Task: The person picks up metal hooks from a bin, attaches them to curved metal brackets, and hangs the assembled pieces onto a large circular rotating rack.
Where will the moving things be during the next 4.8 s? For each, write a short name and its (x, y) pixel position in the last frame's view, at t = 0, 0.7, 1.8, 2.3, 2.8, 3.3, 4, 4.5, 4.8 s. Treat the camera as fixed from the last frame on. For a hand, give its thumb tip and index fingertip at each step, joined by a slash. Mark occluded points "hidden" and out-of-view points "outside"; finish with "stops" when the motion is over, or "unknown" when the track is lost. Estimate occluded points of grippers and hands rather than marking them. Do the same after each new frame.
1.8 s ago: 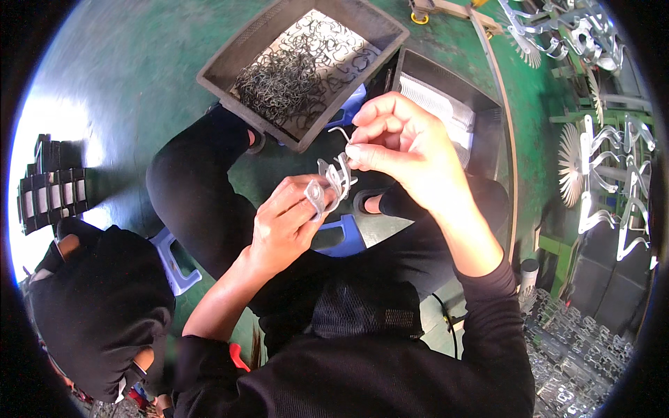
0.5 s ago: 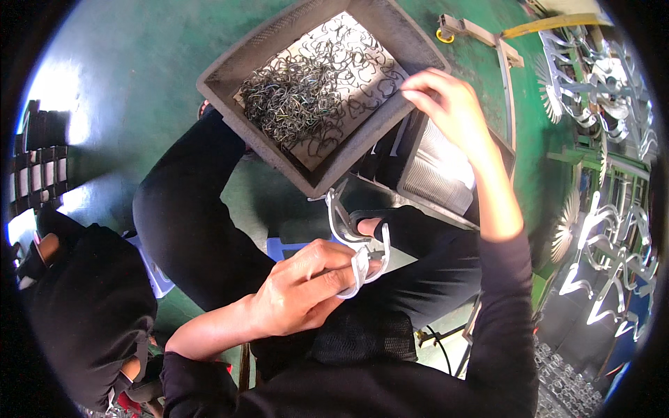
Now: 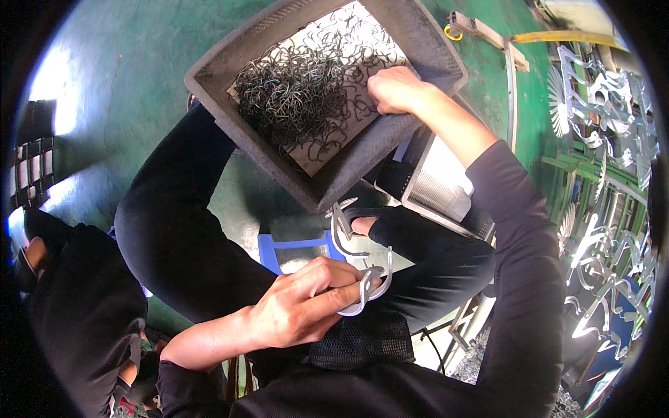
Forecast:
linked curved metal brackets: (361, 263) (354, 262) (354, 253) (356, 251) (353, 256) (359, 278) (353, 315) (399, 307) (393, 297)
small metal wire hook: hidden hidden hidden hidden (399, 79) (423, 268) (396, 311) hidden hidden
left hand: (340, 302)/(368, 286) (340, 295)/(361, 290) (335, 297)/(365, 275) (334, 295)/(366, 274) (337, 289)/(357, 283) (350, 302)/(360, 295) (353, 334)/(362, 285) (397, 333)/(420, 320) (391, 339)/(406, 324)
right hand: (383, 105)/(383, 97) (420, 70)/(417, 62) (391, 53)/(378, 45) (371, 62)/(374, 53) (409, 77)/(404, 59) (441, 272)/(442, 234) (399, 317)/(427, 310) (389, 308)/(417, 306) (472, 130)/(471, 125)

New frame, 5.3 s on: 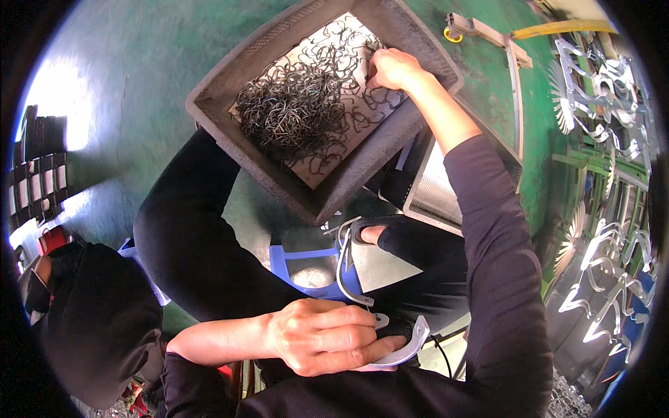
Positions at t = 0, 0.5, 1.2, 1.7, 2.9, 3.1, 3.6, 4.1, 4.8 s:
linked curved metal brackets: (376, 313) (380, 316) (377, 316) (376, 313) (374, 314) (373, 312) (371, 313) (365, 313) (370, 340)
small metal wire hook: hidden hidden hidden hidden hidden hidden hidden (360, 64) (404, 90)
left hand: (378, 344)/(394, 339) (380, 342)/(394, 338) (375, 347)/(390, 338) (374, 340)/(388, 333) (368, 343)/(385, 335) (369, 341)/(387, 333) (368, 344)/(386, 334) (366, 344)/(376, 329) (374, 368)/(380, 359)
right hand: (375, 84)/(377, 74) (387, 70)/(387, 72) (368, 80)/(351, 76) (381, 60)/(361, 55) (372, 70)/(363, 67) (354, 78)/(350, 74) (364, 68)/(361, 66) (364, 72)/(357, 59) (411, 89)/(404, 80)

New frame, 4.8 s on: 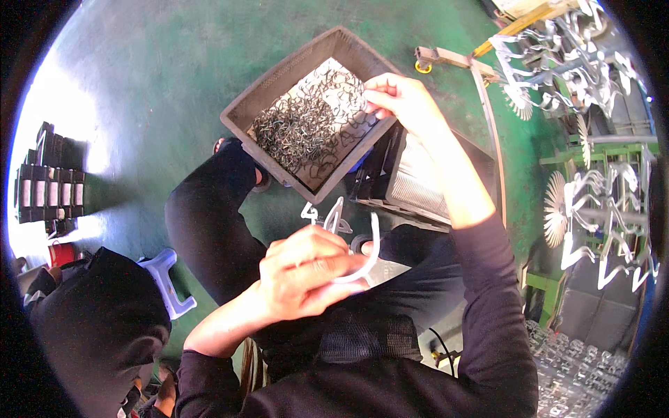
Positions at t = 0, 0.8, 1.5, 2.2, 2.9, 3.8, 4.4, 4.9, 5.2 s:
linked curved metal brackets: (353, 246) (371, 213) (485, 201) (573, 221) (618, 298) hidden hidden hidden hidden
small metal wire hook: (364, 97) (569, 254) hidden hidden hidden hidden hidden hidden hidden
left hand: (364, 286)/(363, 259) (436, 331)/(467, 311) unknown
right hand: (367, 95)/(363, 91) (568, 283)/(578, 245) unknown

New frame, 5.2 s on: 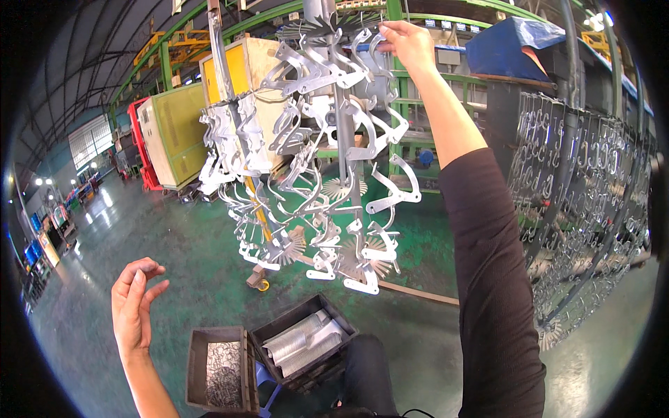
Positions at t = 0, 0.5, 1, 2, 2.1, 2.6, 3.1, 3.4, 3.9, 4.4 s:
linked curved metal brackets: (395, 146) (397, 179) hidden hidden hidden hidden hidden hidden hidden hidden
stack of curved metal brackets: hidden hidden hidden (313, 337) (313, 338) (312, 339) (310, 340) (279, 365) (200, 403) (189, 415)
left hand: (139, 272)/(151, 266) (127, 293)/(140, 282) (200, 366)/(207, 360) (242, 402)/(246, 401) (241, 402)/(245, 400) (240, 403)/(243, 401) (237, 400)/(240, 397) (265, 394)/(253, 378) (208, 408)/(201, 401) (182, 416)/(183, 413)
right hand: (380, 29)/(380, 27) (393, 31)/(399, 24) unknown

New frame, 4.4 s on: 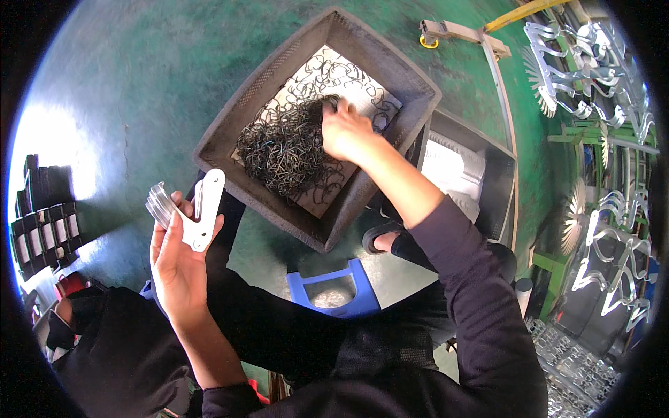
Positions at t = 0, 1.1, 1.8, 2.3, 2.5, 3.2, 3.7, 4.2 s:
stack of curved metal brackets: (190, 212) (193, 213) (198, 210) (200, 210) (200, 211) (201, 211) (230, 206) (319, 238)
small metal wire hook: hidden hidden hidden hidden hidden hidden (356, 79) (388, 216)
left hand: (171, 220)/(177, 196) (175, 226)/(180, 198) (177, 221)/(183, 194) (178, 220)/(185, 194) (178, 221)/(186, 194) (180, 220)/(188, 193) (225, 222)/(221, 202) (336, 262)/(330, 245)
right hand: (338, 135)/(334, 103) (359, 108)/(344, 88) (362, 92)/(328, 88) (359, 77)/(326, 70) (364, 83)/(333, 81) (331, 64)/(339, 61) (361, 76)/(362, 74) (405, 212)/(401, 172)

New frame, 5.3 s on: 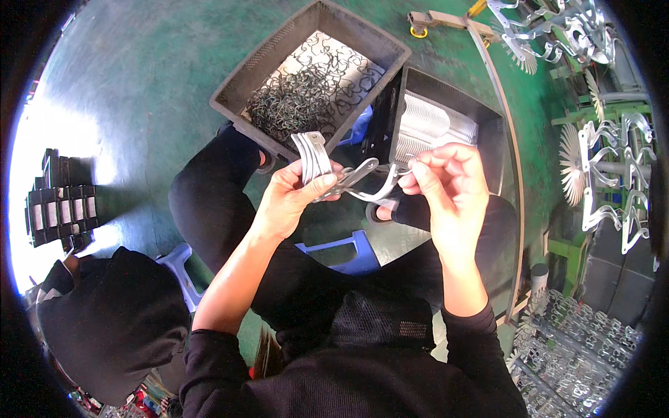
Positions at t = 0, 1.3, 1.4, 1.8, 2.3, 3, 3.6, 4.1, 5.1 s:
stack of curved metal brackets: (332, 170) (342, 162) (341, 163) (338, 179) (338, 181) (337, 179) (338, 183) stops
small metal wire hook: (402, 171) (369, 173) (368, 175) hidden hidden hidden hidden hidden hidden
left hand: (328, 177)/(334, 167) (352, 189)/(338, 175) (349, 189)/(336, 176) (344, 206)/(337, 188) (345, 209)/(338, 193) (345, 207)/(340, 188) (346, 210)/(339, 194) stops
right hand: (418, 166)/(434, 154) (371, 179)/(382, 172) (372, 174)/(386, 164) (364, 69)/(353, 68) (358, 60)/(336, 61) (350, 63)/(331, 64) (366, 68)/(351, 74) (365, 79)/(349, 87) (360, 64)/(334, 57)

